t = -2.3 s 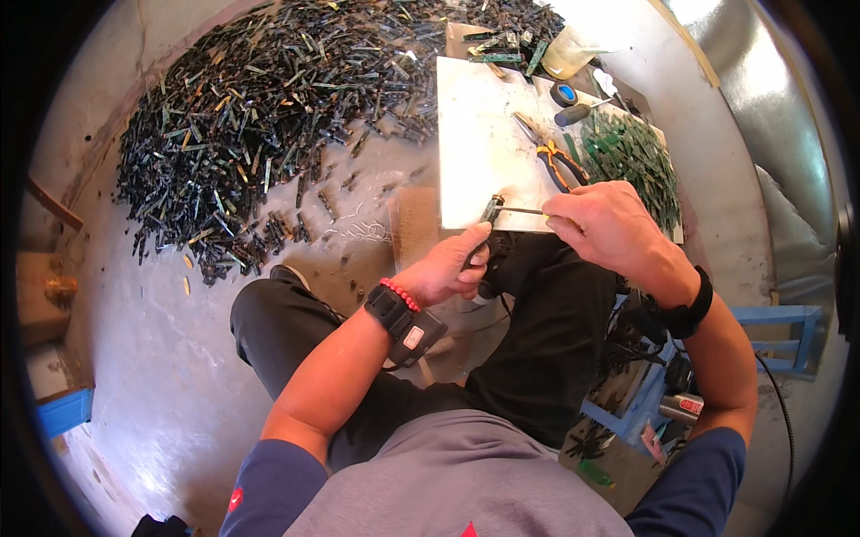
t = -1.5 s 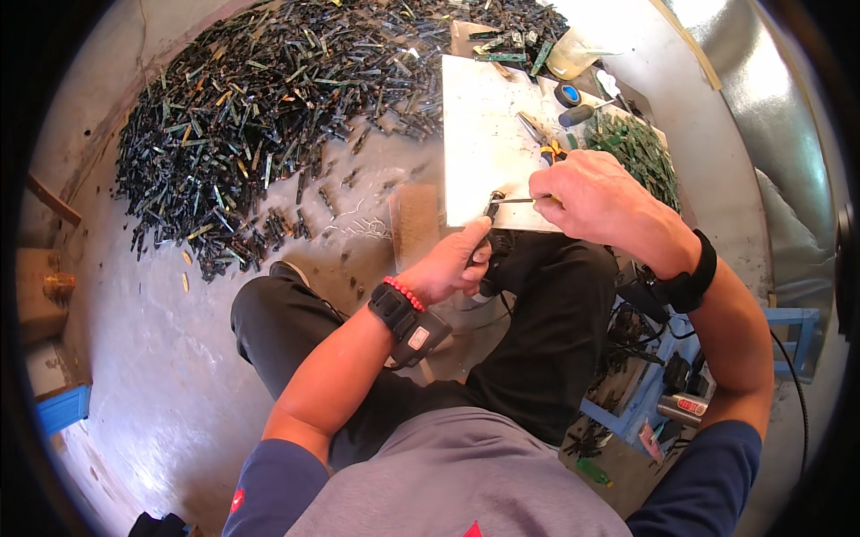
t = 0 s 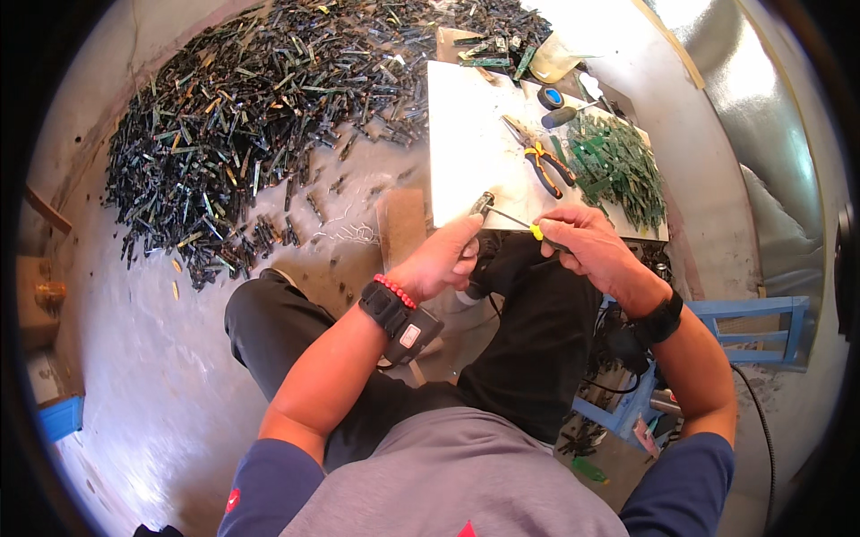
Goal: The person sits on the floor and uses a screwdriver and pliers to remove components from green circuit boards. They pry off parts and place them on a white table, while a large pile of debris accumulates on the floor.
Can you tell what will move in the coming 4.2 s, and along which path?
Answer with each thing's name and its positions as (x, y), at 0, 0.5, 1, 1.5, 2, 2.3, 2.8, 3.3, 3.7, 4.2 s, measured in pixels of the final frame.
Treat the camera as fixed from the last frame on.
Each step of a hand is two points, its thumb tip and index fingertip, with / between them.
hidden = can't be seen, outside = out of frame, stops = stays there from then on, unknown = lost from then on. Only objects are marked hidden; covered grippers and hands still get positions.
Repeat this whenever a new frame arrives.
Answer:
yellow-handled screwdriver: (533, 230) (524, 235) (517, 233) (496, 249) (497, 241) (486, 244) (491, 223) (508, 232) (524, 260) (520, 253)
green circuit board strip: (478, 211) (476, 205) (473, 200) (468, 204) (467, 202) (462, 195) (463, 194) (488, 231) (481, 214) (478, 213)
black plastic casing strip: (474, 231) (475, 220) (472, 215) (468, 216) (467, 213) (464, 208) (465, 207) (485, 248) (477, 234) (478, 227)
left hand: (478, 214)/(467, 249) (478, 215)/(472, 251) (473, 208)/(470, 245) (470, 211)/(468, 250) (468, 209)/(466, 248) (463, 203)/(463, 242) (461, 205)/(464, 244) (483, 235)/(478, 277) (476, 222)/(470, 264) (476, 222)/(469, 263)
right hand: (548, 224)/(538, 227) (535, 246)/(528, 230) (527, 240)/(521, 225) (507, 255)/(496, 240) (503, 252)/(497, 237) (498, 247)/(489, 234) (502, 251)/(500, 230) (520, 231)/(508, 222) (536, 263)/(521, 252) (531, 253)/(515, 245)

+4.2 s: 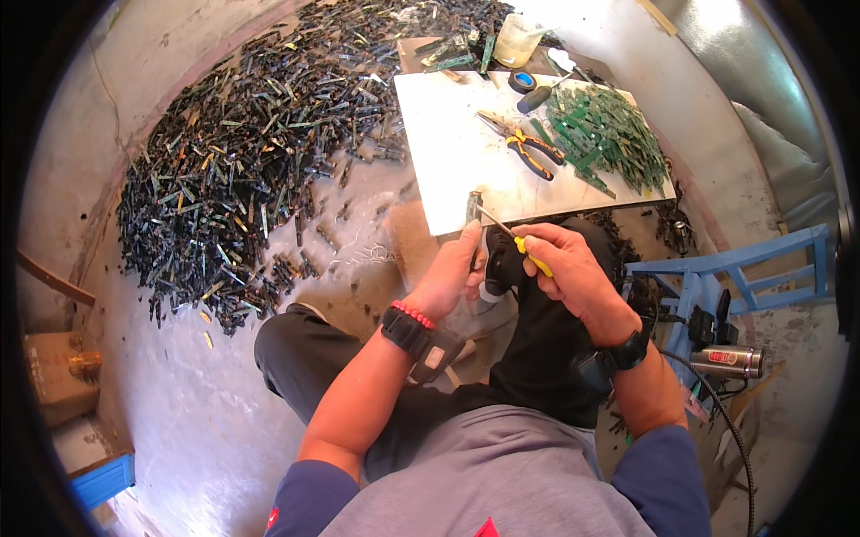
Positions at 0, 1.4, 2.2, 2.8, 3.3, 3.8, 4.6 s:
yellow-handled screwdriver: (520, 243) (484, 211) (478, 207) (492, 204) (504, 203) (468, 189) (486, 181)
green circuit board strip: (473, 212) (456, 198) stops
black plastic casing strip: (476, 226) (464, 221) (460, 218) (461, 222) (460, 219) (455, 221) (454, 220)
left hand: (473, 221)/(474, 263) (460, 207)/(471, 248) (456, 202)/(469, 244) (453, 204)/(470, 241) (455, 205)/(468, 247) (447, 205)/(457, 247) (445, 205)/(450, 245)
right hand: (530, 240)/(514, 235) (506, 235)/(506, 224) (495, 223)/(494, 217) (504, 233)/(504, 224) (508, 199)/(503, 201) (505, 206)/(506, 202) (497, 177)/(499, 174)

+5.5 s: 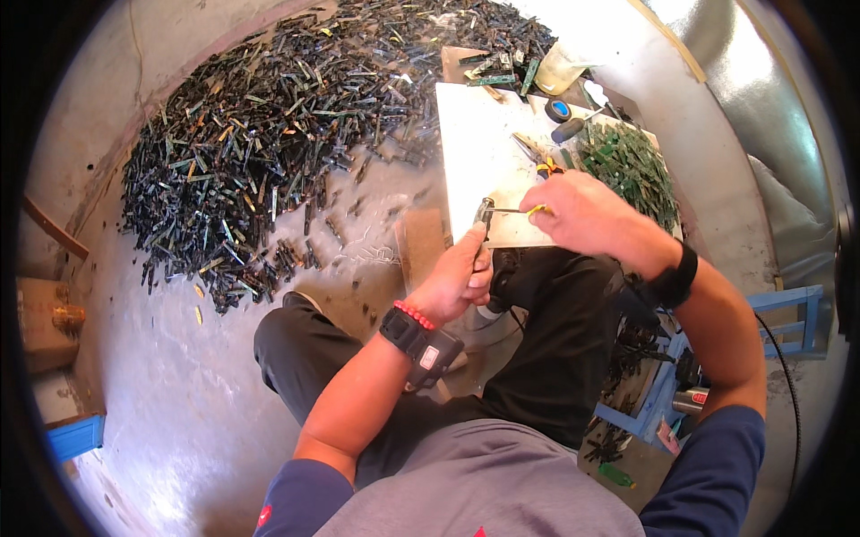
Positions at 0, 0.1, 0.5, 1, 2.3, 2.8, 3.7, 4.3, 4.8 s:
yellow-handled screwdriver: (531, 211) (531, 204) (539, 228) (515, 180) (493, 171) stops
green circuit board strip: (482, 217) (483, 217) (476, 222) (473, 218) (458, 239) (457, 239) (458, 239) (444, 225) (445, 205)
black plastic casing strip: (481, 235) (481, 235) (469, 240) (466, 235) (481, 222) (481, 221) (476, 227) (466, 233) (463, 225)
left hand: (478, 222)/(477, 264) (477, 221)/(476, 264) (466, 226)/(462, 264) (462, 225)/(459, 265) (447, 224)/(451, 262) (447, 221)/(447, 261) (460, 235)/(455, 274) (450, 230)/(445, 270) (448, 223)/(446, 263)
right hand: (540, 212)/(531, 206) (543, 206)/(531, 203) (556, 235)/(544, 222) (523, 189)/(519, 173) (487, 230)/(479, 214) (480, 235)/(475, 216) (482, 228)/(474, 214) (480, 222)/(475, 216) (475, 209)/(470, 201)

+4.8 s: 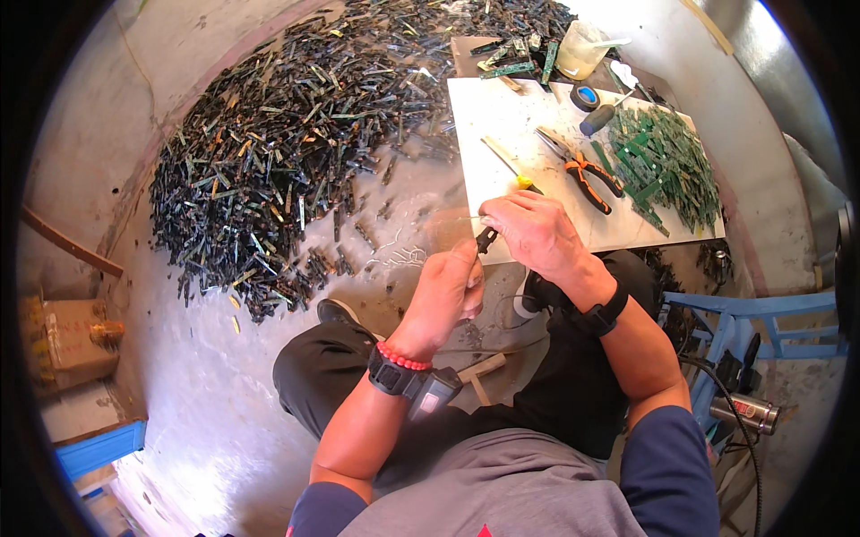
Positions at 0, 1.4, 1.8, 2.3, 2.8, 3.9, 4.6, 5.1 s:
green circuit board strip: (465, 219) (481, 193) (491, 187) (497, 182) (516, 176) (545, 145) (534, 155) (549, 162)
black plastic casing strip: (485, 240) (490, 230) (498, 227) (499, 222) (504, 218) (503, 226) stops
left hand: (468, 239)/(468, 283) (479, 223)/(478, 279) (490, 231)/(493, 279) (500, 231)/(503, 269) (517, 231)/(518, 261) (508, 252)/(505, 279) (489, 250)/(489, 290) (485, 245)/(487, 287)
right hand: (498, 220)/(492, 212) (497, 205)/(497, 196) (497, 203)/(499, 199) (500, 196)/(498, 198) (507, 190)/(499, 195) (545, 162)/(524, 169) (533, 171)/(521, 173) (543, 177)/(537, 178)

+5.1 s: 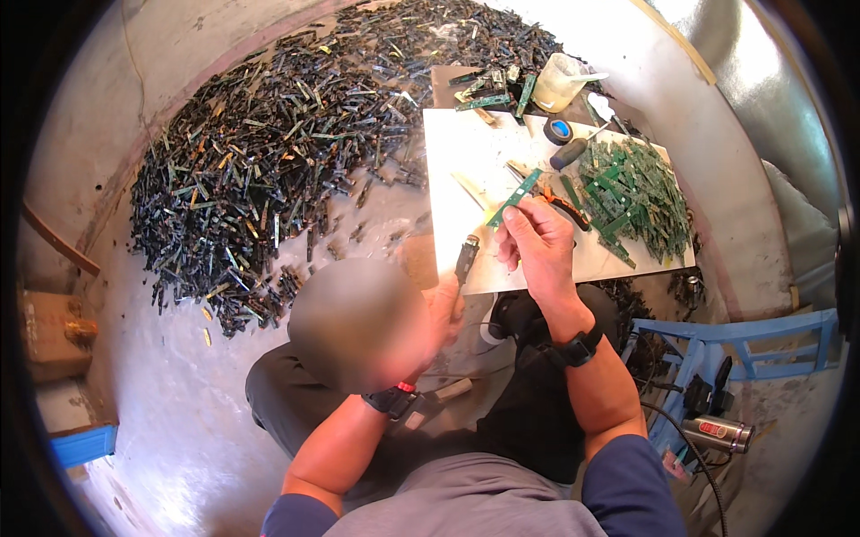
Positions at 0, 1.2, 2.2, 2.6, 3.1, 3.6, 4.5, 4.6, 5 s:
green circuit board strip: (515, 197) (587, 384) (515, 400) (496, 380) (515, 356) (527, 348) (482, 332) (474, 330) (444, 339)
left hand: (449, 277)/(450, 317) (463, 321)/(455, 362) (437, 371)/(455, 402) (481, 384)/(481, 416) (510, 378)/(498, 404) (504, 353)/(505, 389) (463, 348)/(470, 379) (455, 351)/(464, 382) (430, 354)/(443, 381)
right hand: (508, 213)/(502, 213) (569, 366)/(597, 358) (518, 402)/(531, 371) (503, 391)/(505, 357) (530, 357)/(522, 332) (538, 343)/(525, 345) (625, 132)/(633, 120) (619, 99)/(631, 86) (574, 67)/(576, 71)

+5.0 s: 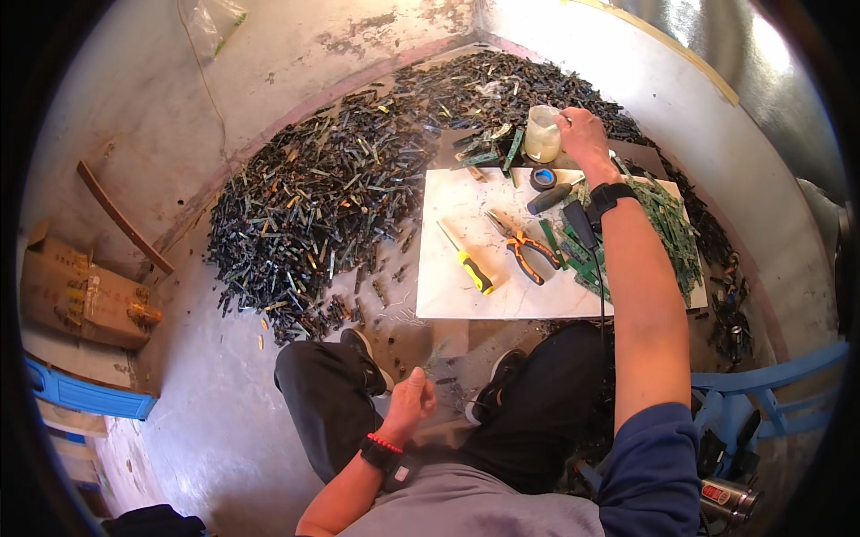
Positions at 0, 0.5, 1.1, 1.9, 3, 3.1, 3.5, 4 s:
green circuit board strip: (433, 360) (435, 350) (425, 342) hidden (449, 303) stops
pale green toothbrush: (554, 125) (561, 137) (560, 148) hidden (474, 304) (475, 304) (484, 312) (473, 335)
left hand: (417, 369)/(428, 396) (418, 362)/(429, 390) (409, 351)/(423, 379) (421, 319)/(433, 346) (427, 320)/(441, 344) (428, 318)/(442, 342) (427, 313)/(438, 335) (426, 314)/(432, 334)
right hand: (555, 116)/(562, 119) (578, 158)/(579, 168) (563, 168)/(560, 175) (510, 355)/(510, 345) (507, 338)/(509, 334) (507, 338)/(507, 335) (507, 337)/(508, 335) (500, 351)/(501, 343)

